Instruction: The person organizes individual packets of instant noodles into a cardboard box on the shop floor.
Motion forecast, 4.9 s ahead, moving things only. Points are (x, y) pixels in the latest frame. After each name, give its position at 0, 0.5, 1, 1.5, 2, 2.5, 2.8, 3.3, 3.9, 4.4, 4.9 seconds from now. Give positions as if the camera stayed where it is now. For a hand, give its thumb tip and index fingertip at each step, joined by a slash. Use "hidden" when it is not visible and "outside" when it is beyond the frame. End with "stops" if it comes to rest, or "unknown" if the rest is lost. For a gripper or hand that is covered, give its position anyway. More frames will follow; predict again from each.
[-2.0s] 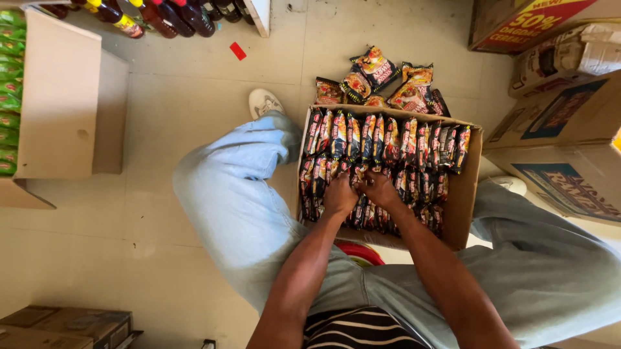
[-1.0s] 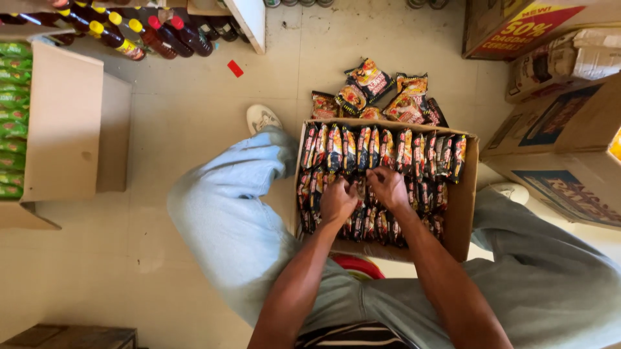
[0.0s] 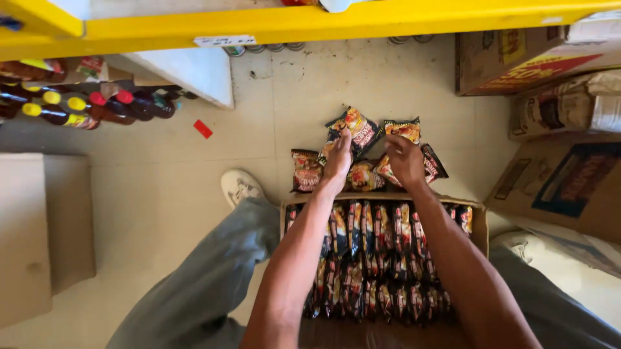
black and yellow noodle packet: (356, 130) (347, 134) (353, 141) (362, 171) (377, 232) (387, 273) (386, 264) (375, 269) (366, 255) (367, 259) (356, 288)
left hand: (347, 132)/(351, 130) (329, 134)/(335, 143) (343, 142)/(350, 148) (346, 148)/(345, 146) (375, 224)/(367, 208) (384, 273)/(374, 255) (379, 261)/(370, 242) (359, 248)/(350, 239) (360, 248)/(345, 233) (358, 247)/(349, 239) (355, 226)/(353, 224)
right hand: (390, 142)/(389, 135) (359, 146)/(366, 123) (358, 149)/(364, 142) (382, 165)/(375, 166) (394, 207)/(402, 195) (395, 246)/(390, 246) (392, 241)/(384, 244) (369, 262)/(380, 234) (361, 243)/(368, 237) (363, 247)/(377, 225) (379, 222)/(378, 220)

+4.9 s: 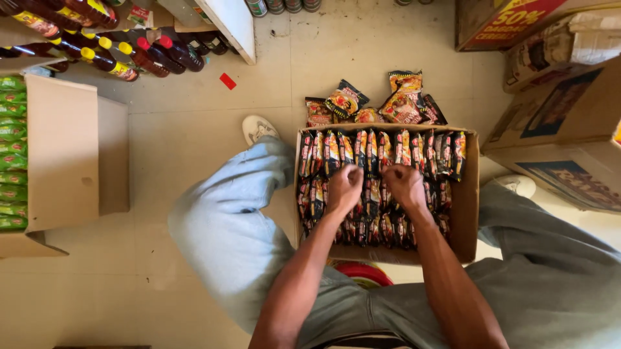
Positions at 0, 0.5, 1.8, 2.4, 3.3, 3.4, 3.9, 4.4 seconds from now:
black noodle packet with striped edge: (346, 100) (346, 100) (343, 90) (391, 134) (387, 196) (384, 197) (382, 192) (381, 193)
left hand: (363, 173)/(361, 173) (332, 116)/(331, 115) (343, 117)/(337, 91) (385, 154)/(384, 117) (384, 207)/(379, 200) (383, 208)/(379, 202) (381, 208)/(377, 199) (380, 208)/(373, 200)
right hand: (385, 170)/(384, 171) (380, 113)/(377, 115) (347, 99)/(363, 83) (383, 143)/(399, 110) (382, 207)/(382, 201) (379, 205)/(378, 199) (377, 197)/(383, 182) (378, 201)/(392, 191)

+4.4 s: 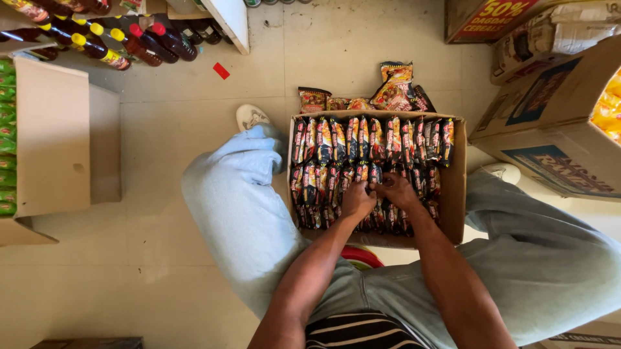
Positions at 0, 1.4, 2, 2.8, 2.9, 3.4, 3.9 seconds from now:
black and yellow noodle packet: (397, 74) (397, 74) (390, 91) (412, 81) (412, 88) (414, 142) (401, 188)
left hand: (374, 193)/(367, 186) (382, 100)/(374, 94) (383, 104)/(377, 110) (403, 92)/(395, 89) (402, 100)/(392, 95) (405, 157)/(392, 136) (404, 205)/(391, 188)
right hand: (372, 186)/(385, 177) (422, 104)/(421, 100) (388, 111)/(400, 111) (425, 76)/(409, 86) (427, 84)/(411, 90) (420, 129)/(430, 137) (404, 181)/(404, 188)

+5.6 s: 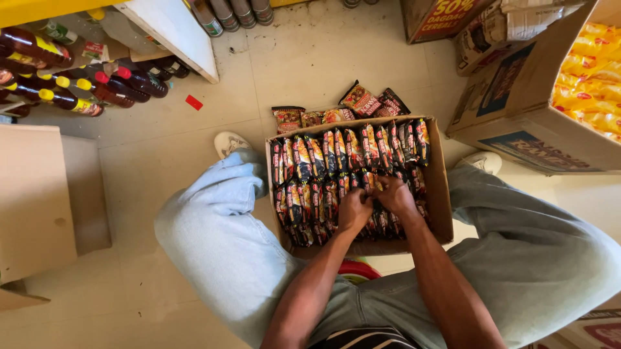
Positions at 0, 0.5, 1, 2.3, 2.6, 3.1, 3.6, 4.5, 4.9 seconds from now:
red and orange noodle packet: (360, 100) (360, 100) (360, 100) (344, 85) (355, 95) (410, 144) (403, 176) (379, 178) (381, 177)
left hand: (371, 197)/(368, 194) (359, 143)/(357, 141) (361, 113)/(358, 118) (343, 89)/(323, 95) (349, 99)/(335, 95) (393, 144)/(389, 131) (399, 194)/(391, 179) (381, 196)/(372, 184) (380, 197)/(376, 188)
right hand: (370, 190)/(379, 178) (398, 135)/(397, 134) (383, 97)/(382, 95) (355, 95)/(354, 98) (366, 109)/(376, 98) (401, 148)/(402, 139) (397, 185)/(408, 198) (379, 192)/(377, 189) (379, 185)/(388, 178)

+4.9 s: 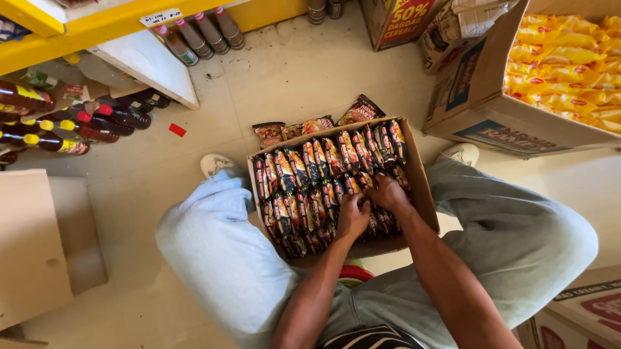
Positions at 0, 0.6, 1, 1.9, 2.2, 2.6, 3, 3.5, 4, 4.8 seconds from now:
dark red noodle packet: (361, 111) (361, 111) (361, 111) (350, 117) (347, 98) (342, 102) (383, 151) (387, 190) (380, 182) (375, 176)
left hand: (368, 202)/(362, 193) (350, 156)/(347, 150) (342, 119)/(338, 116) (348, 136)/(342, 139) (348, 112)/(340, 114) (345, 115)/(336, 112) (378, 163)/(373, 150) (390, 204)/(379, 186) (389, 198)/(376, 181) (376, 192)/(368, 182)
right hand: (366, 190)/(375, 182) (382, 135)/(380, 132) (394, 115)/(391, 114) (366, 126)/(360, 128) (360, 111)/(355, 105) (352, 128)/(349, 103) (386, 168)/(384, 147) (391, 199)/(383, 189) (378, 185)/(376, 175) (374, 175)/(379, 169)

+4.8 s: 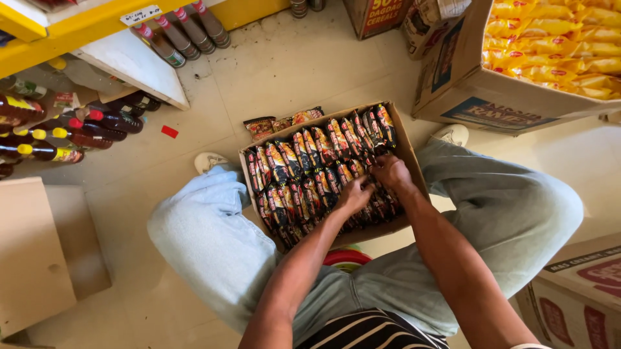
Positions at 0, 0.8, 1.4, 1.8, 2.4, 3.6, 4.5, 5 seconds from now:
black and orange noodle packet: (308, 115) (308, 115) (308, 115) (281, 119) (281, 109) (393, 179) (385, 167) hidden
left hand: (374, 184)/(366, 175) (273, 136)/(276, 133) (296, 142)/(286, 149) (282, 129)/(274, 132) (278, 123)/(272, 107) (391, 189)/(377, 176) (389, 184)/(377, 174) (366, 172)/(365, 167)
right hand: (371, 168)/(375, 162) (346, 133)/(342, 131) (318, 136)/(323, 129) (308, 132)/(315, 131) (316, 121)/(322, 105) (389, 184)/(388, 187) (379, 172)/(380, 167) (377, 165)/(384, 156)

